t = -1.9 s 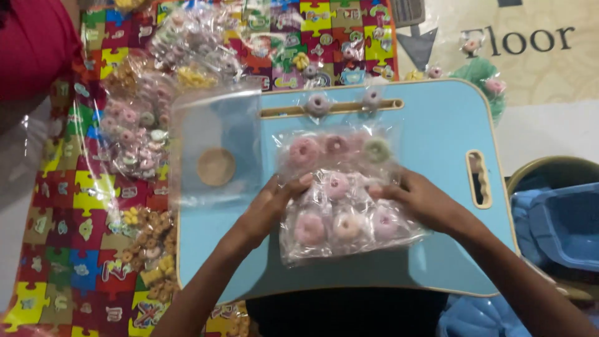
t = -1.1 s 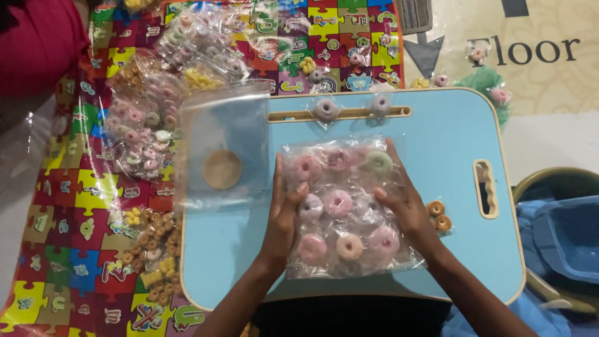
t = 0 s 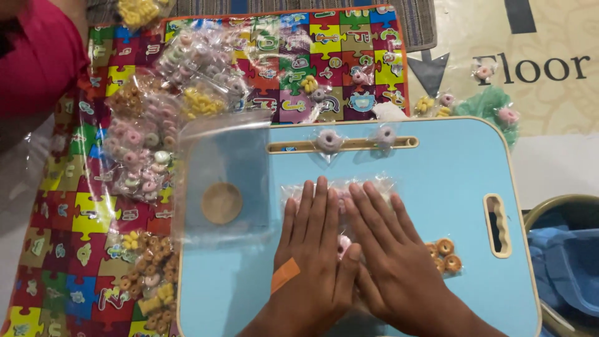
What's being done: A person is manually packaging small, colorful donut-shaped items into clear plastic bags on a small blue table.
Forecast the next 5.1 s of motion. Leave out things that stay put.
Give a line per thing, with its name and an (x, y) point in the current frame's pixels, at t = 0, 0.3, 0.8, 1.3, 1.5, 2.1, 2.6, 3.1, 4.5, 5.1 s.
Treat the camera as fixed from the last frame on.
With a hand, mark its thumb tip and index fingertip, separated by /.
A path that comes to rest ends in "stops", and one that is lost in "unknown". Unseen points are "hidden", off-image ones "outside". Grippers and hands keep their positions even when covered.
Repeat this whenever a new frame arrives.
stack of bagged pastel donuts: (343, 245) (343, 244) (343, 245) (343, 245) (341, 244) (347, 243) (347, 240) (346, 245) (481, 141) (496, 147)
left hand: (356, 250)/(334, 193) (357, 249)/(335, 193) (357, 249)/(334, 194) (358, 249)/(336, 192) (358, 249)/(330, 189) (309, 251)/(282, 211) (310, 248)/(282, 209) (307, 257)/(295, 212) (458, 145)/(407, 135) (297, 220)/(298, 204)
right hand: (355, 262)/(348, 199) (356, 260)/(349, 199) (356, 259)/(349, 199) (356, 259)/(346, 200) (354, 254)/(346, 193) (398, 233)/(404, 190) (393, 231)/(406, 188) (394, 238)/(383, 213) (536, 147)/(524, 134) (460, 283)/(470, 271)

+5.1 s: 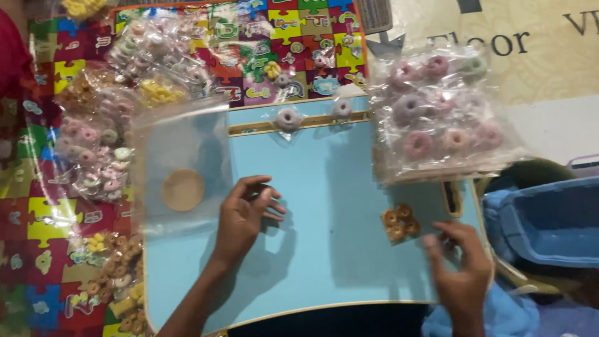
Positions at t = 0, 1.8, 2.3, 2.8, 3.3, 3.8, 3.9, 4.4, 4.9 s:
small packet of brown donuts: (401, 224) (294, 187) (297, 184) (302, 189) (419, 202) (412, 210) stops
single clear plastic bag: hidden hidden hidden hidden hidden (198, 163) (197, 165) (193, 164) (185, 161)
stack of empty clear bags: (183, 168) (183, 168) (183, 168) (183, 168) (203, 154) (194, 169) (193, 170) (190, 170) (185, 166)
right hand: (427, 242)/(435, 230) (300, 212)/(295, 188) (296, 208)/(293, 185) (306, 210)/(302, 190) (403, 228)/(432, 212) (282, 242)/(278, 213) (264, 239)/(251, 215) (242, 245)/(226, 217) (237, 214)/(228, 189)

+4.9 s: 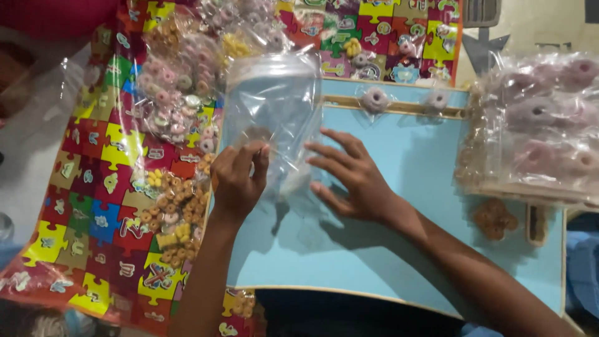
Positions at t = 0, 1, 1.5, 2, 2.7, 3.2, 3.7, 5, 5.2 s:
single clear plastic bag: (273, 126) (265, 136) (198, 118) (177, 107) (186, 111) (170, 100) (106, 95) (406, 168) (390, 164)
stack of empty clear bags: (271, 131) (281, 131) (283, 133) (282, 127) (286, 128) (280, 133) stops
left hand: (267, 149)/(263, 151) (224, 141)/(226, 142) (161, 140)/(168, 142) (123, 147)/(136, 148) (230, 160)/(171, 146) (206, 158)/(168, 152) (137, 148)/(103, 150) (388, 214)/(382, 206) (369, 208)/(372, 196)
right hand: (311, 187)/(307, 162) (308, 198)/(305, 181) (308, 195)/(309, 184) (307, 196)/(303, 186) (305, 224)/(300, 180) (306, 224)/(303, 183) (307, 231)/(299, 182) (422, 215)/(420, 196) (425, 219)/(432, 229)

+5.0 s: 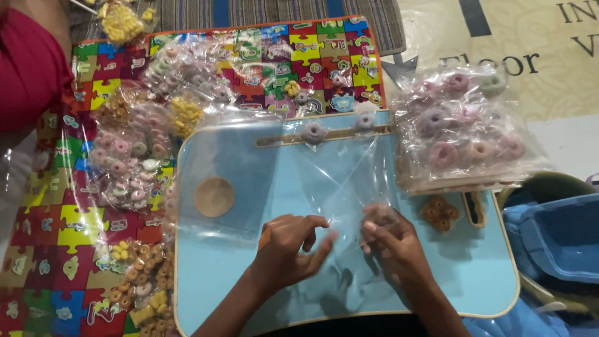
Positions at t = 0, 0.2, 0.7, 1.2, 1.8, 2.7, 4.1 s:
single clear plastic bag: (346, 187) (330, 187) (339, 226) (355, 225) (351, 223) (355, 222) (350, 224)
left hand: (330, 237)/(323, 230) (304, 238)/(309, 225) (348, 166)/(346, 161) (345, 172)/(347, 161) (345, 172)/(347, 163) (341, 174)/(347, 163) (341, 178)/(343, 161)
right hand: (368, 229)/(365, 211) (370, 233)/(379, 240) (401, 258)/(395, 231) (424, 254)/(422, 235) (406, 266)/(409, 250) (415, 262)/(413, 252) (375, 320)/(394, 318)

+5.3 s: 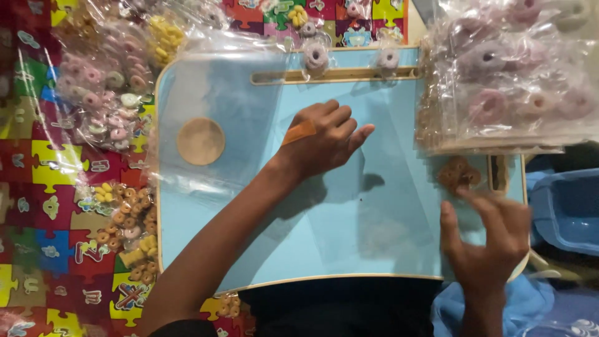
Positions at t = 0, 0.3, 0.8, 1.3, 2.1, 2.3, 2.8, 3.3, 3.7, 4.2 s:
small packet of brown donuts: (459, 175) (453, 185) (471, 196) (475, 215) (281, 211) (277, 174) (326, 153) (358, 145) (352, 141) (355, 133)
stack of empty clear bags: (215, 117) (215, 117) (215, 117) (215, 117) (215, 117) (241, 148) (232, 121) stops
bunch of brown donut packets: hidden hidden hidden hidden hidden hidden hidden (155, 203) (159, 189) (63, 197)
left hand: (368, 124)/(341, 136) (345, 93)/(337, 93) (359, 111)/(368, 87) (323, 187)/(335, 182) (323, 279)/(301, 271) (258, 242)/(234, 204) (250, 218)/(221, 181) (187, 205)/(155, 188) (174, 191)/(166, 182) (87, 184)/(43, 185)
right hand: (447, 208)/(460, 197) (448, 204)/(466, 176) (484, 204)/(496, 189) (496, 224)/(509, 198) (289, 205)/(279, 187) (280, 168)/(274, 150) (329, 154)/(320, 122) (354, 149)/(351, 122) (346, 140)/(342, 115) (361, 146)/(361, 109)

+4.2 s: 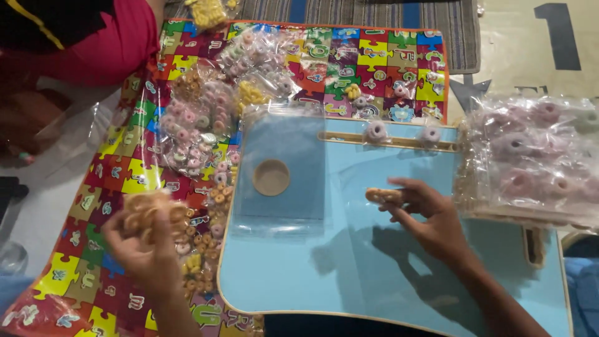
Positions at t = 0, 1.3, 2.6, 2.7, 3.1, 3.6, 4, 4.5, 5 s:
small packet of brown donuts: (385, 198) (404, 229) (423, 307) (430, 302) (420, 295) (413, 247) (414, 245) (409, 257) (385, 226)
bunch of brown donut packets: (152, 217) (435, 175) stops
left hand: (171, 210)/(142, 206) (457, 183)/(456, 145) (401, 257)/(391, 256) (403, 261)/(392, 257) (396, 287)/(393, 275) (400, 283)/(399, 276) (403, 280)/(400, 275) (415, 302)/(415, 297) (421, 306)/(412, 306)
right hand: (390, 209)/(392, 179) (401, 234)/(398, 226) outside/(441, 312) outside/(446, 303) (430, 330)/(437, 301) (422, 329)/(427, 297) (411, 322)/(418, 319) (411, 307)/(414, 290) (406, 303)/(410, 268)

